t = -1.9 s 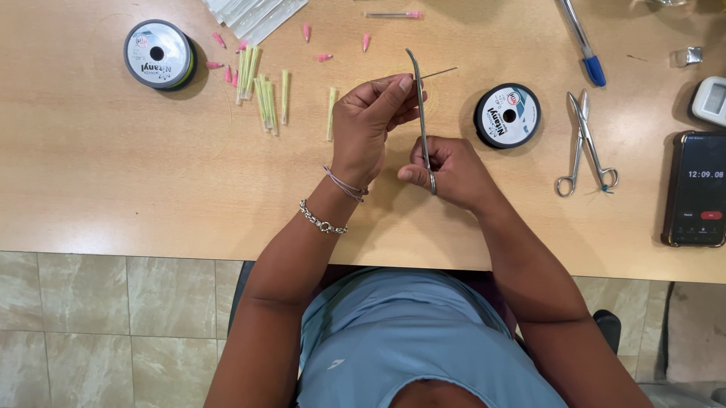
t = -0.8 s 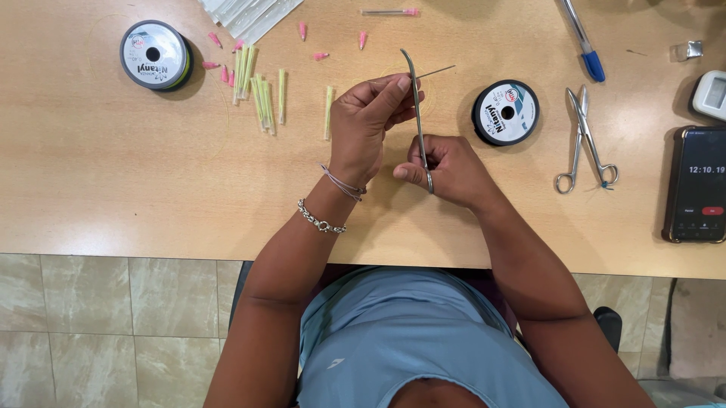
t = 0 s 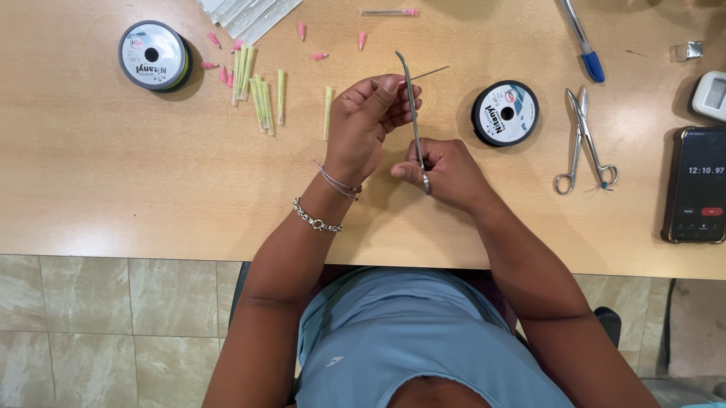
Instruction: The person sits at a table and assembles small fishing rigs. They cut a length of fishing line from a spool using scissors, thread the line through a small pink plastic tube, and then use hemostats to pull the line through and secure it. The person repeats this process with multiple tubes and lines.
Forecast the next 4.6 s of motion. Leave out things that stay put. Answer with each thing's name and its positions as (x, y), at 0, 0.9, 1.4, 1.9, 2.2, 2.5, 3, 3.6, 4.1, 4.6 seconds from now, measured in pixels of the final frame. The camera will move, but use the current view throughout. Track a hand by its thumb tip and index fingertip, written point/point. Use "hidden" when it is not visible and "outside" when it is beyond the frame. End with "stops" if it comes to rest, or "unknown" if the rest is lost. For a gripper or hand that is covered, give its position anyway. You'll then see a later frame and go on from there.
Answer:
curved steel hemostat: (415, 127) (415, 123) (422, 131) (432, 187) stops
thin metal needle: (421, 76) (424, 83) (424, 65) (410, 50) (433, 85) (471, 151) hidden hidden hidden hidden
left hand: (394, 83)/(405, 86) (400, 87)/(401, 95) (399, 83)/(407, 86) (383, 75)/(391, 72) (405, 100)/(413, 103) (441, 137)/(447, 144) (376, 78)/(381, 84) (152, 65)/(151, 70) (256, 47)/(260, 42) (435, 127)/(429, 135)
right hand: (391, 170)/(419, 174) (390, 166)/(422, 166) (395, 192)/(416, 172) (461, 227)/(465, 177) (446, 191)/(456, 160) (456, 155)/(467, 140) outside (625, 52)/(631, 44) (446, 106)/(448, 108) (439, 119)/(449, 123)

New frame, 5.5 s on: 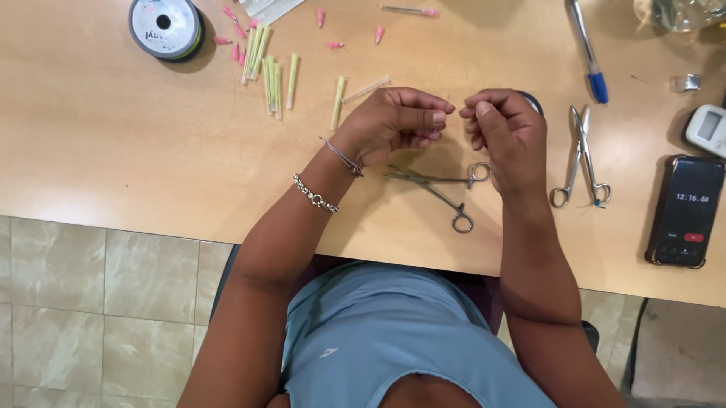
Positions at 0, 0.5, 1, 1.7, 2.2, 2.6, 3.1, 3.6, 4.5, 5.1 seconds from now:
steel scissors: (582, 155) (582, 155) (582, 155) (582, 155) (582, 155) (582, 155) (582, 155) (582, 155) (582, 155) (568, 173)
thin metal needle: hidden (457, 129) (456, 128) (455, 131) (454, 134) (454, 135) (452, 136) (446, 144) (438, 121) hidden
length of yellow fishing line: hidden (457, 89) (448, 76) (447, 72) (445, 74) (441, 77) (442, 89) (442, 100) hidden hidden
left hand: (446, 119)/(445, 110) (449, 140)/(454, 135) (449, 142)/(451, 136) (449, 147)/(448, 139) (448, 147)/(448, 139) (446, 149)/(447, 141) (446, 147)/(446, 141) (448, 147)/(448, 143) (438, 103)/(439, 101) (452, 124)/(454, 118)
right hand: (481, 107)/(471, 103) (476, 103)/(474, 110) (468, 111)/(468, 118) (464, 116)/(463, 122) (469, 112)/(466, 120) (467, 113)/(466, 121) (471, 110)/(468, 111) (474, 108)/(465, 114) (515, 164)/(531, 145) (569, 216)/(580, 197)

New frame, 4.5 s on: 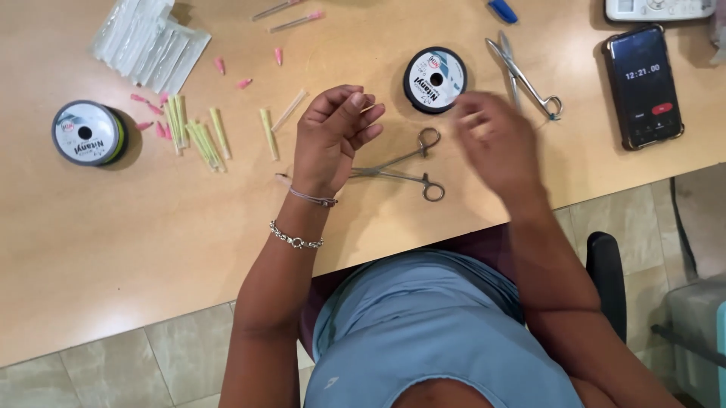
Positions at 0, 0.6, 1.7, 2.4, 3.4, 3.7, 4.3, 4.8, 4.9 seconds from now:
steel scissors: (518, 79) (522, 99) (422, 155) (531, 107) (519, 97) stops
length of yellow fishing line: hidden hidden hidden hidden (351, 66) (331, 71) (329, 71) (343, 62) (345, 59)
left hand: (357, 94)/(359, 90) (378, 107)/(379, 100) (372, 107)/(374, 105) (365, 107)/(369, 103) (376, 109)/(376, 106) (377, 115)/(377, 111) stops
right hand: (456, 117)/(463, 93) (539, 139)/(542, 116) (396, 196)/(433, 189) (514, 158)/(561, 113) (360, 82)/(360, 89) (366, 86)/(367, 91) (367, 76)/(370, 85) (367, 83)/(368, 87) (367, 82)/(371, 87)

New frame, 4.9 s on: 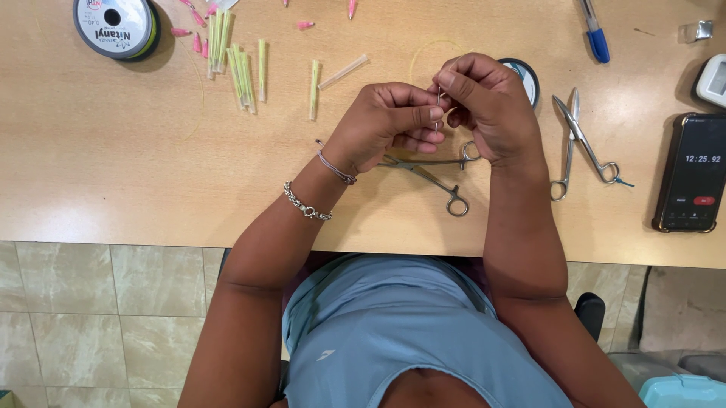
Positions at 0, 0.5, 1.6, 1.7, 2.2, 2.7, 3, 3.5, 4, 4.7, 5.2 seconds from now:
curved steel hemostat: (431, 171) (431, 171) (431, 171) (431, 171) (432, 182) (479, 172) (460, 137) stops
thin metal needle: (438, 111) (438, 112) (425, 94) (426, 96) (424, 94) (431, 92) (453, 99) stops
length of yellow fishing line: (429, 42) (432, 41) (408, 60) (409, 60) (412, 60) (415, 60) (417, 60) (419, 47) (427, 47) (429, 48) (407, 57)
left hand: (440, 115)/(444, 109) (441, 116)/(442, 111) (429, 98)/(430, 92) (429, 97)/(431, 91) (427, 94)/(430, 88) (433, 98)/(435, 89) (449, 115)/(449, 104) (443, 121)/(450, 104) (445, 122)/(454, 103) (444, 123)/(447, 123) (444, 119)/(448, 106)
right hand: (442, 76)/(443, 82) (446, 73)/(446, 81) (460, 207)/(463, 169) (461, 212)/(463, 180) (462, 213)/(462, 169) (457, 248)/(450, 192) (494, 198)/(429, 181) (506, 191)/(436, 187) (503, 189)/(443, 193) (469, 180)/(454, 199) (511, 186)/(438, 200)

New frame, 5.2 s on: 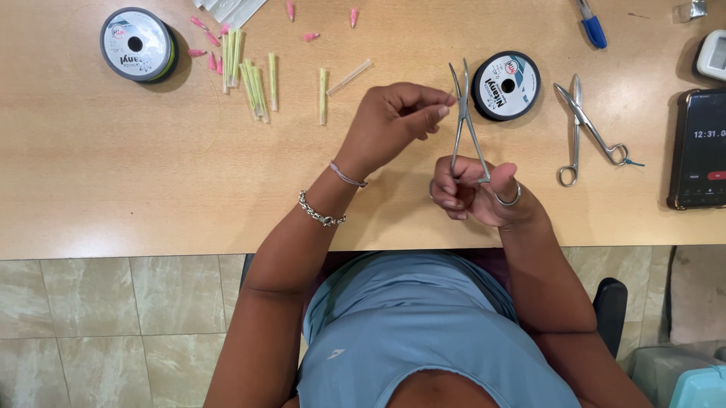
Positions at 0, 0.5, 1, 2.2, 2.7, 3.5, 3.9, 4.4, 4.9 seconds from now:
curved steel hemostat: (466, 129) (465, 133) (455, 123) (466, 133) (469, 149) stops
thin metal needle: (453, 95) (443, 88) (450, 94) (441, 81) (445, 87) (445, 109) stops
length of yellow fishing line: (407, 55) (387, 65) (368, 74) hidden hidden hidden hidden hidden (462, 78)
left hand: (446, 111)/(449, 98) (444, 102)/(445, 97) (442, 107)/(448, 93) (436, 97)/(441, 85) (435, 106)/(442, 101) (432, 123)/(442, 113) (433, 123)/(442, 112) (433, 122)/(443, 106) (434, 123)/(446, 104)
right hand: (516, 167)/(446, 190) (512, 179)/(444, 193) (506, 163)/(434, 184) (501, 176)/(457, 196) (459, 213)/(478, 208) (451, 209)/(477, 206) (452, 205)/(476, 206) (450, 201)/(475, 204) (453, 209)/(475, 208)

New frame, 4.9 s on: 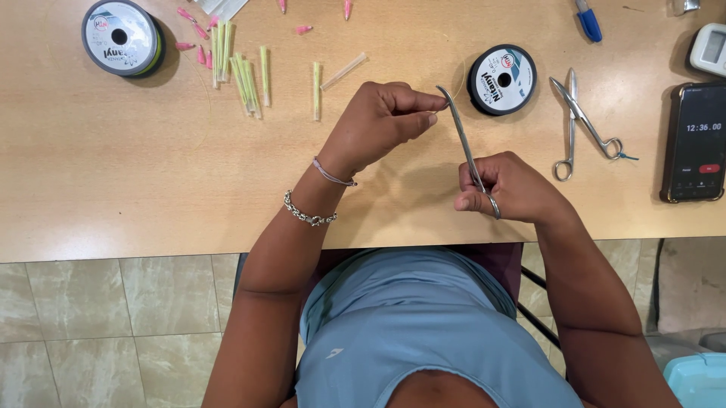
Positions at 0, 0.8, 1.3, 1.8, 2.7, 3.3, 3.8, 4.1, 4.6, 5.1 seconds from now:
curved steel hemostat: (466, 146) (463, 146) (463, 147) (462, 148) (473, 149) (455, 137) (455, 140) (455, 140) (503, 155) (545, 116)
thin metal needle: (447, 102) (447, 99) (446, 101) (445, 101) (436, 85) (437, 92) (438, 95) (436, 97) (424, 80) (409, 60)
left hand: (431, 117)/(443, 98) (433, 116)/(443, 97) (435, 116)/(444, 98) (433, 117)/(444, 100) (429, 97)/(433, 95) (426, 106)/(435, 95) (425, 109)/(434, 96) (425, 110)/(433, 99) (404, 84)/(415, 72) (400, 75)/(413, 63)
right hand: (450, 204)/(473, 203) (446, 202)/(468, 203) (448, 202)/(470, 205) (447, 202)/(470, 204) (450, 211)/(476, 199) (435, 194)/(460, 192) (435, 195)/(461, 194) (436, 194)/(466, 194) (469, 214)/(491, 184) (527, 156)/(555, 147)

